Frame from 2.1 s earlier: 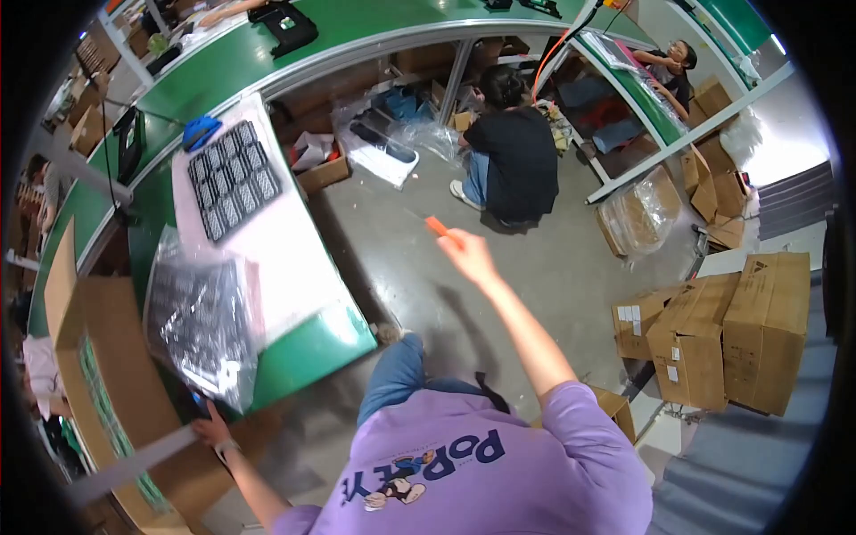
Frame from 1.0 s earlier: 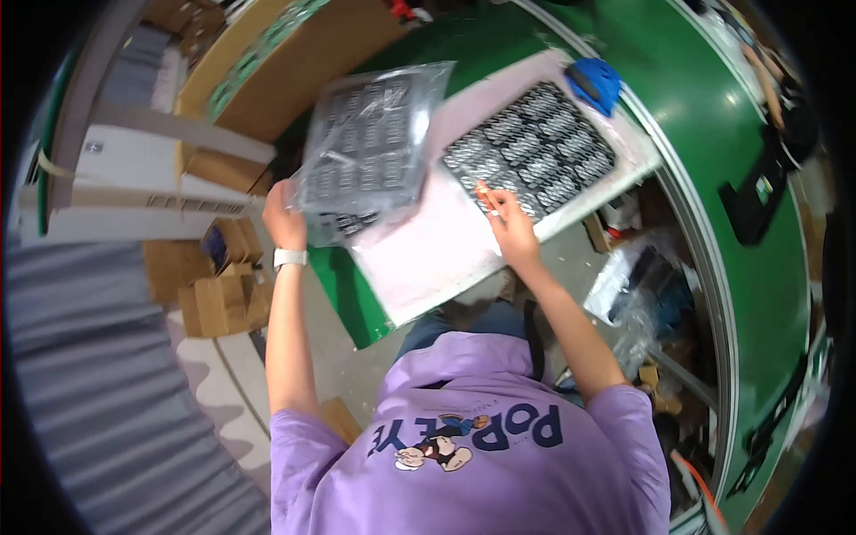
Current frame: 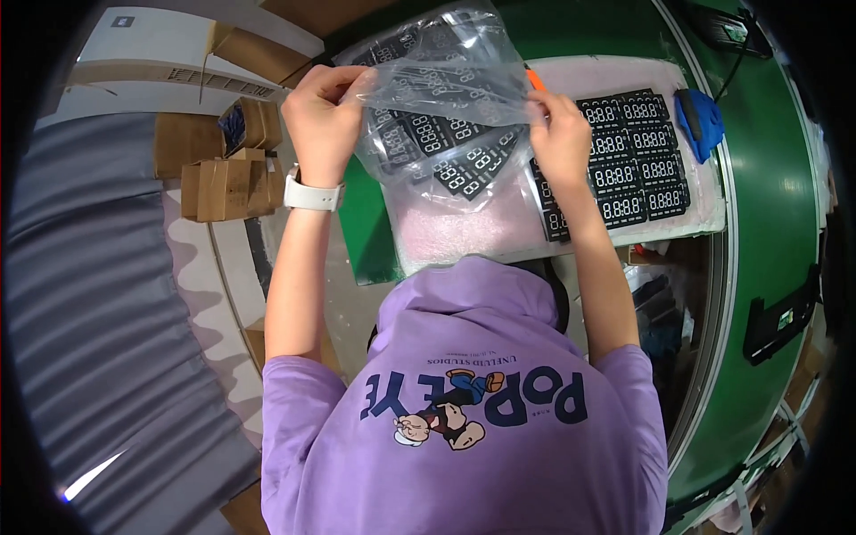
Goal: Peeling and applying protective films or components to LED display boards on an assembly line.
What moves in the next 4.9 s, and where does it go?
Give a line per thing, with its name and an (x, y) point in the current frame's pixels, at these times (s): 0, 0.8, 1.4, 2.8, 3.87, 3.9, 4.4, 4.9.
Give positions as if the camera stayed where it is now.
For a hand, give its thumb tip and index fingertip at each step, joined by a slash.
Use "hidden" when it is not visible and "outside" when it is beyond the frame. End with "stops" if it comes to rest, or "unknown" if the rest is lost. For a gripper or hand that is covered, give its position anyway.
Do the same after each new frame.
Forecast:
orange utility knife: (536, 83) (536, 83) (536, 83) (536, 83) (566, 72) (572, 71) (676, 139) (660, 122)
clear plastic bag of display films: (439, 87) (444, 93) (435, 100) (431, 115) stops
left hand: (370, 75)/(364, 74) (463, 224)/(404, 170) (406, 148)/(394, 144) (324, 213)/(320, 216) (548, 201)/(552, 167) (570, 205)/(576, 170) (593, 166)/(587, 162) (608, 135)/(606, 128)
right hand: (534, 107)/(532, 95) (530, 171)/(571, 132) (517, 202)/(517, 200) (660, 186)/(668, 171) (550, 75)/(561, 69) (552, 74)/(563, 69) (657, 138)/(659, 142) (634, 117)/(642, 121)

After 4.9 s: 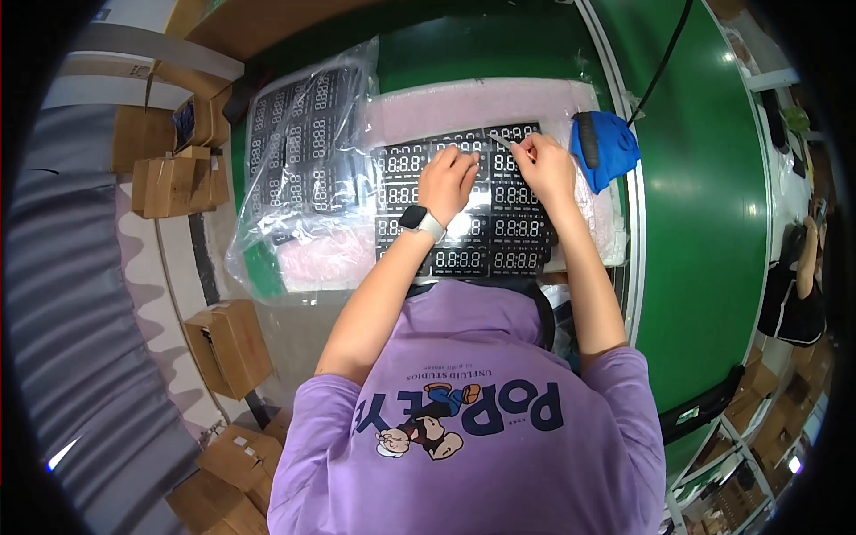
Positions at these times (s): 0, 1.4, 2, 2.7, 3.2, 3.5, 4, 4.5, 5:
orange utility knife: (524, 152) (521, 176) (521, 178) (528, 165) (525, 192) (523, 193) (524, 196) (541, 207) (533, 220)
right hand: (515, 143)/(528, 148) (506, 164)/(519, 170) (504, 167)/(517, 170) (515, 153)/(525, 159) (512, 181)/(525, 190) (510, 183)/(522, 190) (509, 186)/(522, 192) (526, 195)/(535, 199) (518, 207)/(530, 212)

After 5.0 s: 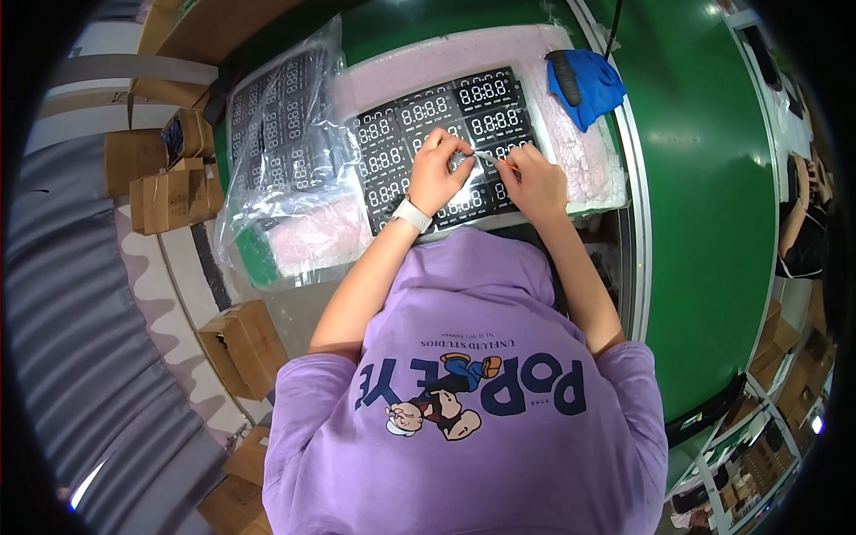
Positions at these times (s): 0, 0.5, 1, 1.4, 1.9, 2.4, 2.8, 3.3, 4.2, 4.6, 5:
orange utility knife: (516, 173) (514, 169) (516, 176) (515, 162) (531, 180) (525, 183) (524, 190) (532, 167) (561, 160) stops
left hand: (472, 161)/(467, 154) (471, 160)/(467, 155) (472, 160)/(471, 153) (382, 173)/(378, 174) (455, 165)/(464, 161) (488, 175)/(479, 169) (474, 181)/(472, 175) (376, 156)/(364, 159) (520, 149)/(515, 140) (521, 149)/(522, 140) (500, 162)/(498, 157)
right hand: (500, 163)/(514, 167) (501, 160)/(515, 167) (498, 165)/(511, 169) (501, 156)/(516, 160) (516, 175)/(528, 176) (512, 176)/(526, 181) (512, 181)/(509, 166) (516, 163)/(516, 157) (545, 146)/(557, 153) (542, 152)/(552, 155) (540, 153)/(530, 135)

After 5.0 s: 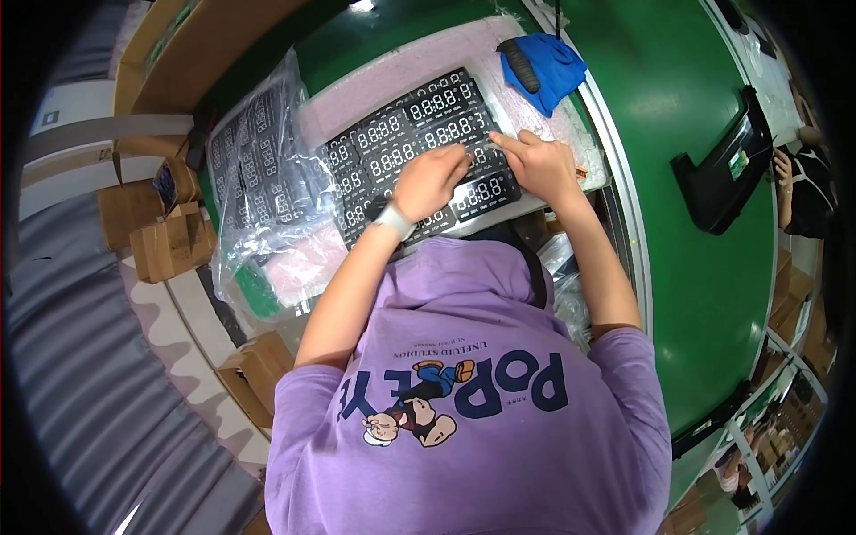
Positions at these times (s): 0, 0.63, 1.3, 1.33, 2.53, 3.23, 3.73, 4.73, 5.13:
orange utility knife: (532, 156) (511, 121) (521, 128) (521, 128) (496, 98) (502, 99) (526, 123) (541, 177) (542, 179)
left hand: (467, 167)/(464, 162) (448, 114)/(454, 105) (471, 121)/(467, 111) (470, 122)/(466, 113) (453, 91)/(447, 88) (435, 99)/(432, 96) (418, 151)/(425, 137) (503, 172)/(494, 161) (503, 173)/(496, 161)
right hand: (509, 149)/(494, 133) (497, 110)/(504, 112) (495, 121)/(484, 112) (495, 122)/(483, 111) (474, 86)/(482, 86) (474, 93)/(460, 80) (516, 123)/(518, 118) (523, 167)/(534, 170) (522, 169)/(535, 172)

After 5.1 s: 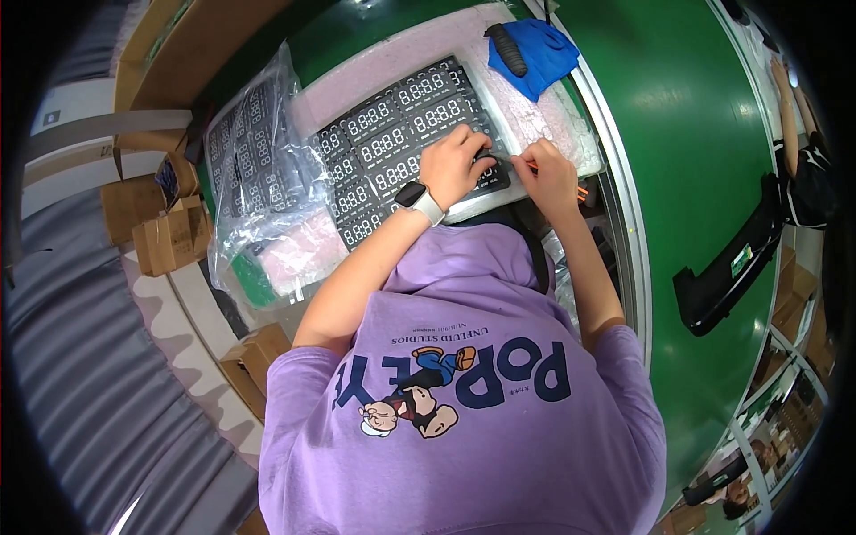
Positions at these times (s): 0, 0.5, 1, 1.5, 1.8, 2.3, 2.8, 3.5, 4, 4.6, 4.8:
orange utility knife: (535, 169) (536, 169) (536, 173) (519, 121) (493, 136) (540, 26) (445, 61) (439, 92) (431, 97) (426, 98) (431, 83)
black digit display film sheet: (397, 156) (397, 156) (397, 156) (397, 156) (386, 162) (405, 19) (354, 29) (356, 22) stops
black digit display film sheet: hidden hidden hidden hidden hidden (378, 167) (379, 159) (410, 132) stops
left hand: (493, 162)/(486, 149) (492, 161)/(487, 150) (471, 182)/(468, 179) (420, 188)/(415, 186) (443, 176)/(437, 174) (287, 224)/(276, 225) (367, 205)/(350, 178) (379, 110)/(377, 107) (387, 108)/(381, 104) (295, 155)/(294, 148) (263, 159)/(261, 171)
right hand: (514, 158)/(527, 161) (515, 158)/(527, 162) (511, 163)/(496, 148) (481, 125)/(508, 114) (462, 148)/(478, 147) (512, 24)/(515, 24) (419, 72)/(431, 49) (413, 88)/(426, 86) (407, 98)/(416, 96) (404, 96)/(414, 93) (408, 78)/(419, 79)

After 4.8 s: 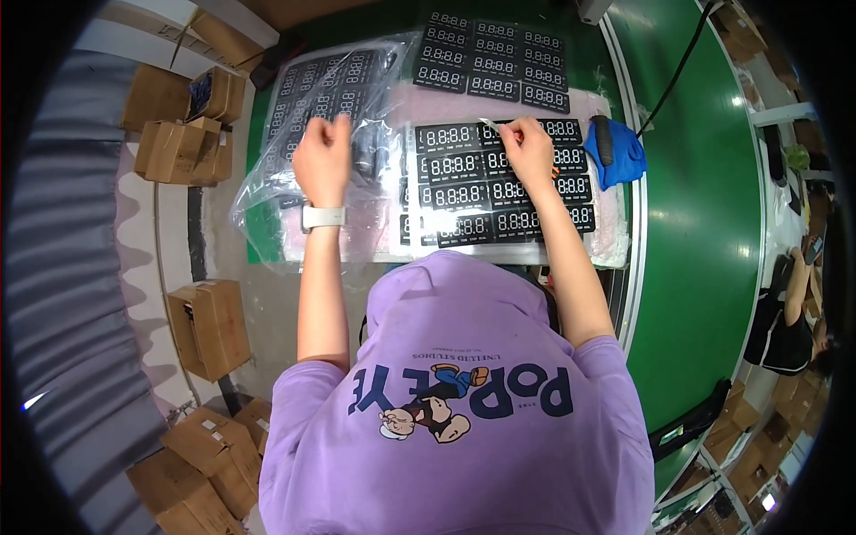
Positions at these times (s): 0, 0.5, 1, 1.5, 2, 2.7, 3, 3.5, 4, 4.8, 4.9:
orange utility knife: (518, 142) (517, 173) (519, 176) (517, 164) (523, 197) (521, 196) (525, 183) (534, 219) (536, 221) (574, 208) (572, 208)
left hand: (346, 126)/(336, 136) (472, 155)/(467, 149) (473, 160)/(471, 153) (365, 143)/(354, 139) (473, 178)/(469, 172) (446, 186)/(446, 183) (368, 173)/(369, 169) (481, 201)/(486, 187) (483, 205)/(483, 201) (530, 187)/(530, 177) (535, 194)/(533, 183)
right hand: (502, 128)/(509, 133) (497, 156)/(508, 160) (494, 162)/(503, 163) (502, 154)/(512, 161) (505, 179)/(515, 184) (504, 183)/(514, 185) (514, 176)/(524, 183) (516, 202)/(527, 209) (515, 205)/(526, 210) (562, 196)/(571, 201) (561, 195)/(568, 202)

